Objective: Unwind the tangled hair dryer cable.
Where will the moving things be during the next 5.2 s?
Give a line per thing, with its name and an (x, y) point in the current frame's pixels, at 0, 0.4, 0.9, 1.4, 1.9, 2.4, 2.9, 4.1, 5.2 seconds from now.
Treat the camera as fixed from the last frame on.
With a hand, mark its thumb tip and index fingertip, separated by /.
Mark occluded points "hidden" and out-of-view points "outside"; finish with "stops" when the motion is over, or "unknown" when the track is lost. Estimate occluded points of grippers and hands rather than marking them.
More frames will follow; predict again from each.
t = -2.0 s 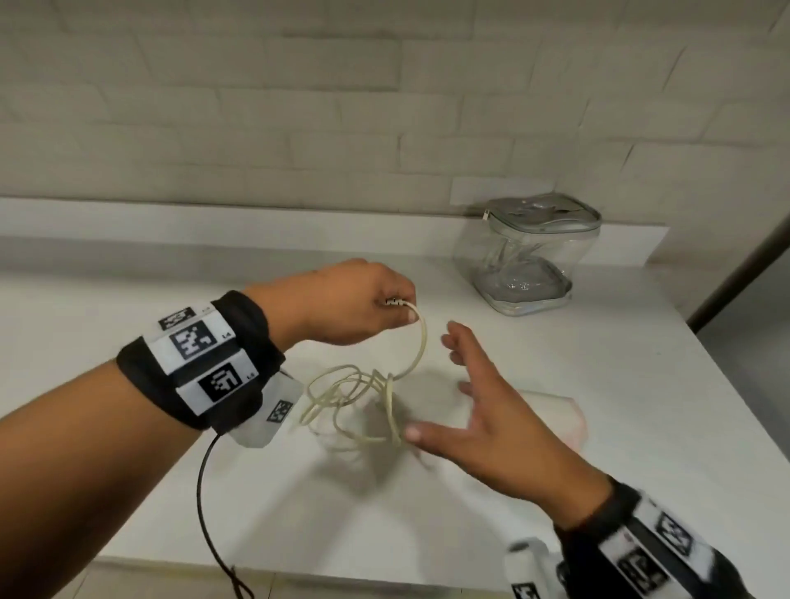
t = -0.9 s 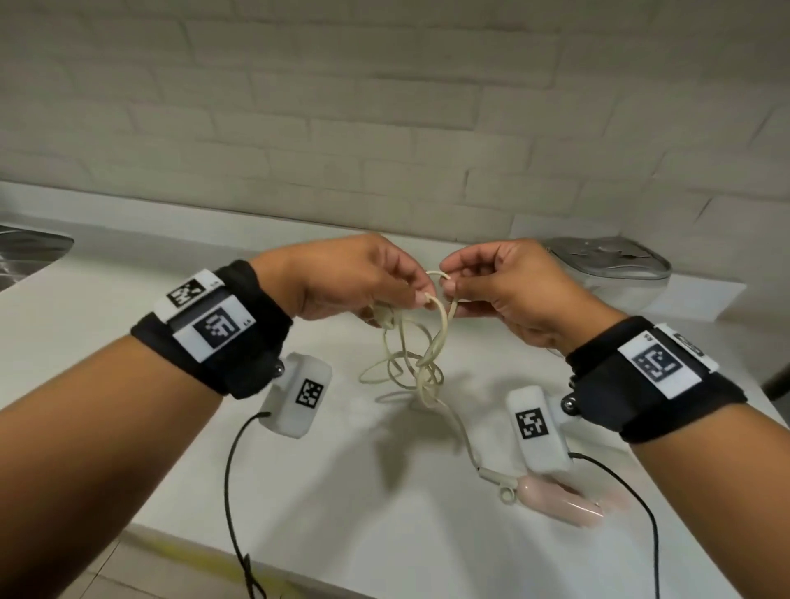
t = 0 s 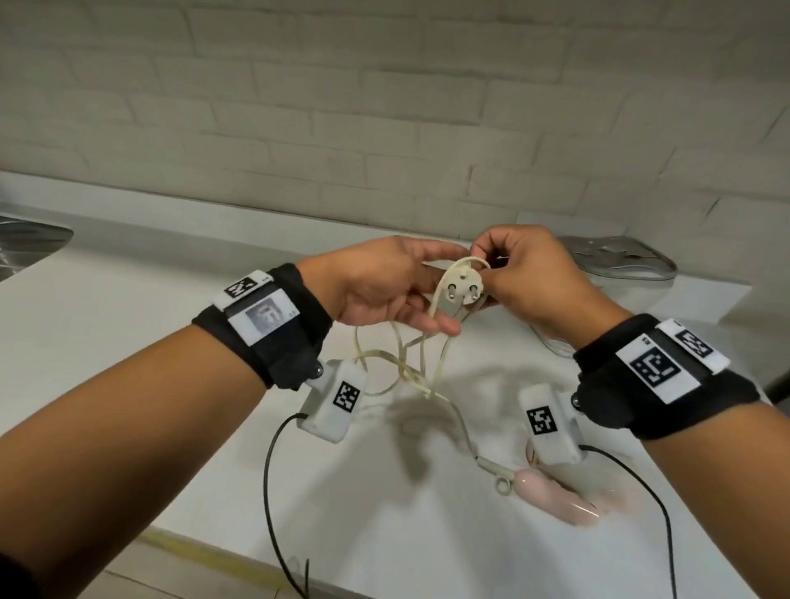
cream power cord with plug: (420, 352) (416, 332) (410, 300) (410, 327) (429, 338) (431, 348) (441, 302) (432, 351) (429, 343)
left hand: (448, 290)/(473, 267) (380, 202)/(404, 196) (378, 125)/(400, 104) (404, 190)/(413, 180) (421, 266)/(405, 264) (398, 258)/(396, 251) (403, 273)/(403, 260) (425, 231)/(415, 244) (400, 218)/(408, 225)
right hand: (469, 278)/(474, 274) (502, 304)/(547, 310) (460, 340)/(456, 336) (396, 290)/(400, 288) (429, 277)/(416, 274) (417, 264)/(414, 275) (466, 239)/(461, 255) (450, 308)/(438, 281) (453, 384)/(437, 384)

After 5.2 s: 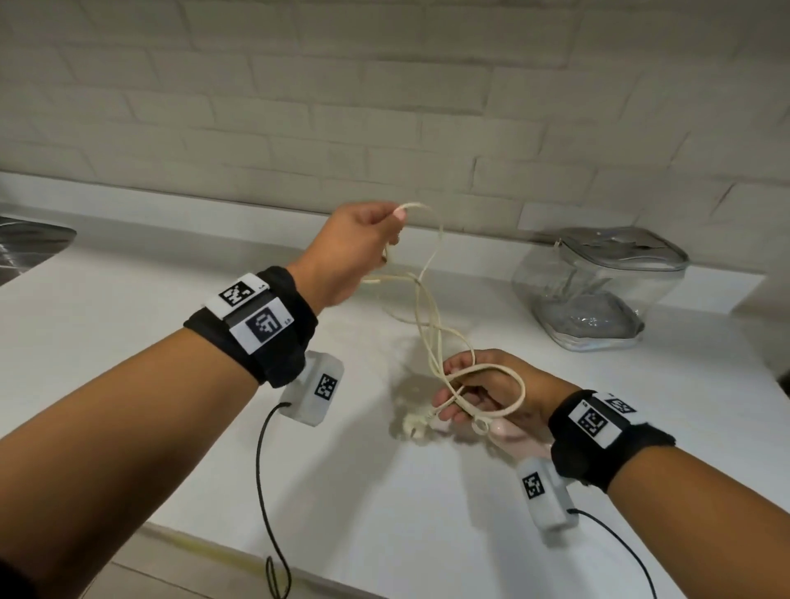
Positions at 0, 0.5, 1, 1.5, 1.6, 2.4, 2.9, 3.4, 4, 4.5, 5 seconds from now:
cream power cord with plug: (434, 340) (459, 343) (460, 355) (463, 343) (468, 349) (477, 324) (505, 307) (485, 295) (473, 328) (482, 335) (482, 348)
left hand: (402, 212)/(411, 219) (459, 376)/(466, 354) (374, 305)/(381, 309) (384, 301)/(391, 304) (385, 304)/(394, 308) (413, 341)/(421, 339) (499, 332)/(474, 293) (462, 297)/(475, 297) (448, 328)/(463, 300) (482, 314)/(455, 296) (430, 276)/(429, 265)
right hand: (459, 380)/(443, 381) (453, 346)/(444, 371) (512, 301)/(526, 343) (509, 296)/(504, 335) (512, 292)/(514, 330) (536, 293)/(545, 318) (568, 249)/(559, 281) (625, 235)/(611, 270) (531, 317)/(519, 327) (476, 318)/(479, 297) (517, 321)/(515, 313)

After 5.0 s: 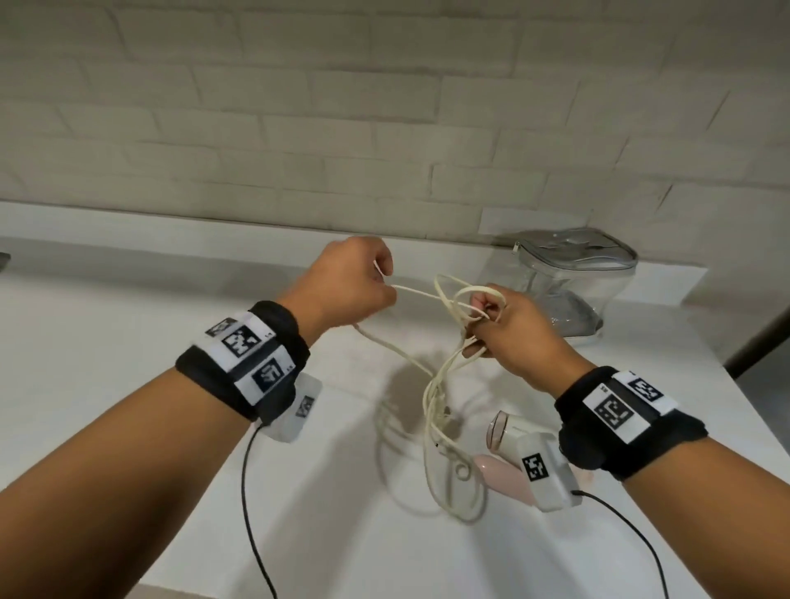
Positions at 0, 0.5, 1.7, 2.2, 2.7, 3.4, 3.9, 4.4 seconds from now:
cream power cord with plug: (444, 358) (440, 337) (437, 309) (438, 316) (433, 337) (424, 333) (436, 338) (440, 327)
left hand: (388, 289)/(386, 277) (356, 194)/(340, 227) (430, 249)/(397, 247) (393, 261)/(384, 254) (387, 273)/(394, 293) (365, 317)/(358, 282) (431, 346)/(417, 364) (408, 297)/(389, 323)
right hand: (478, 329)/(475, 320) (484, 318)/(474, 313) (481, 307)/(453, 298) (474, 289)/(464, 311) (451, 262)/(439, 285) (518, 201)/(484, 189) (566, 101)/(562, 147) (551, 110)/(540, 149)

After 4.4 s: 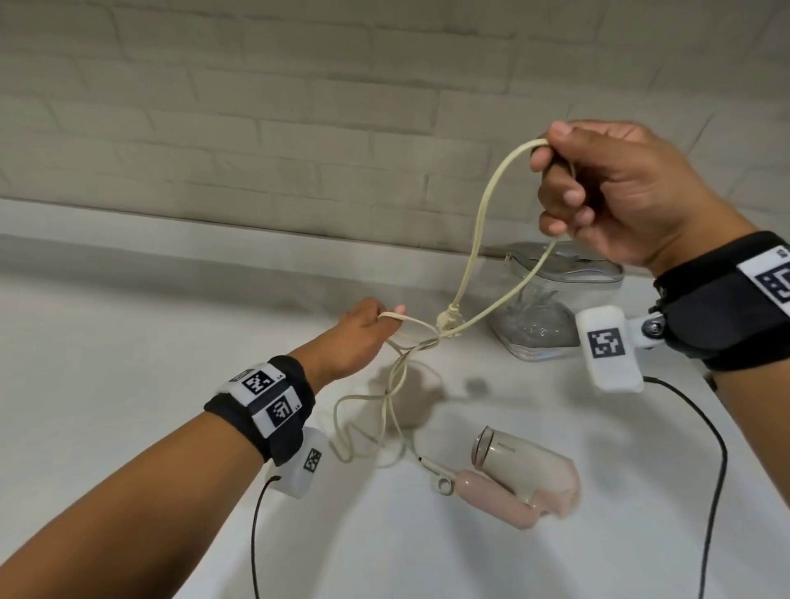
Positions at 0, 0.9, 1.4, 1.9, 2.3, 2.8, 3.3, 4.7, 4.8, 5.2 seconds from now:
cream power cord with plug: (434, 336) (455, 319) (463, 310) (467, 346) (469, 332) (417, 347) (426, 329) (360, 274) (363, 278) (361, 285)
pink and white hair dryer: (518, 479) (518, 479) (518, 479) (518, 479) (518, 479) (518, 479) (518, 479) (505, 499) (536, 527) (548, 517)
left hand: (402, 306)/(383, 331) (437, 320)/(452, 278) (469, 320)/(475, 299) (475, 326)/(470, 313) (369, 227)/(336, 249) outside/(248, 48) (193, 165)/(216, 192) outside outside outside
right hand: (547, 130)/(537, 166) (544, 116)/(535, 148) (563, 174)/(557, 200) (488, 331)/(453, 298) (497, 303)/(508, 337) (448, 353)/(448, 309) (409, 221)/(405, 232) (441, 417)/(442, 415) (439, 414)/(435, 389) (367, 273)/(377, 259)

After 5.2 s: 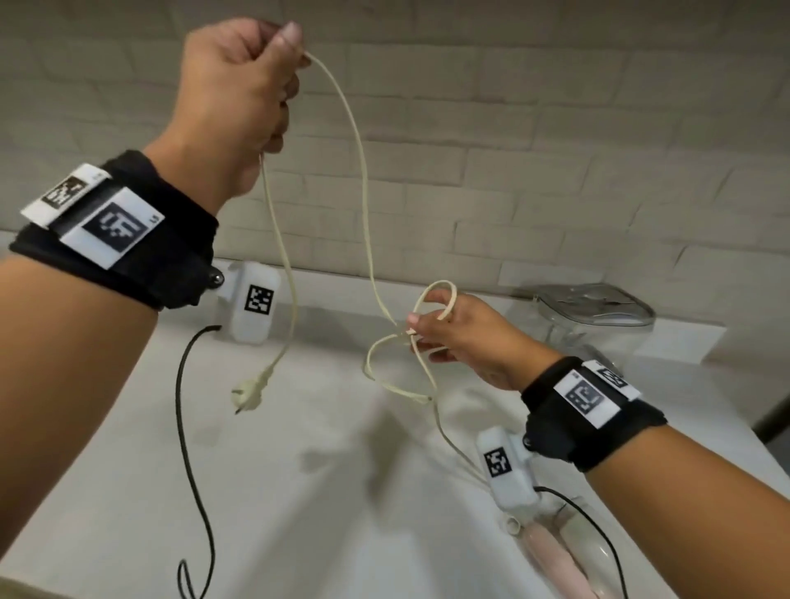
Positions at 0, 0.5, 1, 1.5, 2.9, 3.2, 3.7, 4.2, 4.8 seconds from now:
cream power cord with plug: (401, 327) (446, 344) (478, 357) (475, 313) (410, 277) (401, 320) (425, 304) (414, 351) (402, 296)
pink and white hair dryer: (574, 552) (574, 552) (574, 552) (574, 552) (591, 541) stops
left hand: (293, 25)/(300, 62) (396, 272)/(396, 249) (509, 386)/(497, 368) (401, 263)/(382, 269) (173, 79)/(157, 132) (286, 130)/(265, 168) (269, 191)/(273, 209) (434, 291)/(430, 340) (315, 278)/(324, 291)
right hand: (406, 316)/(413, 302) (454, 269)/(448, 248) (484, 243)/(484, 247) (537, 291)/(539, 272) (539, 392)/(549, 391) (470, 368)/(465, 307) (423, 338)/(428, 357) (458, 305)/(443, 307) (486, 317)/(495, 315)

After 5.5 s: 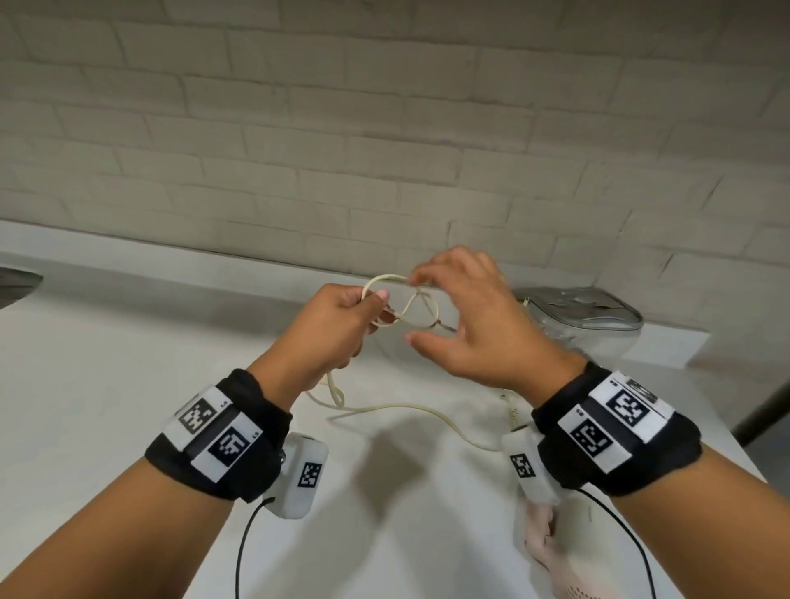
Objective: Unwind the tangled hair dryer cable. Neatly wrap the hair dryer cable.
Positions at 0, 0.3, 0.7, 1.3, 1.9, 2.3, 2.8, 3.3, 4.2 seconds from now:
cream power cord with plug: (397, 315) (400, 324) (408, 323) (456, 312) (460, 320) (485, 351) (465, 353) (454, 341) (414, 373)
left hand: (381, 288)/(389, 319) (387, 296)/(396, 328) (394, 309)/(401, 311) (448, 285)/(453, 296) (377, 317)/(384, 324) (431, 323)/(444, 312) (426, 247)/(437, 273) (390, 194)/(416, 209) (424, 274)/(433, 309)
right hand: (409, 334)/(410, 285) (424, 319)/(426, 327) (417, 327)/(425, 329) (454, 306)/(448, 265) (606, 171)/(588, 185) (530, 210)/(517, 218) (500, 315)/(499, 265) (430, 334)/(449, 367) (461, 296)/(435, 310)

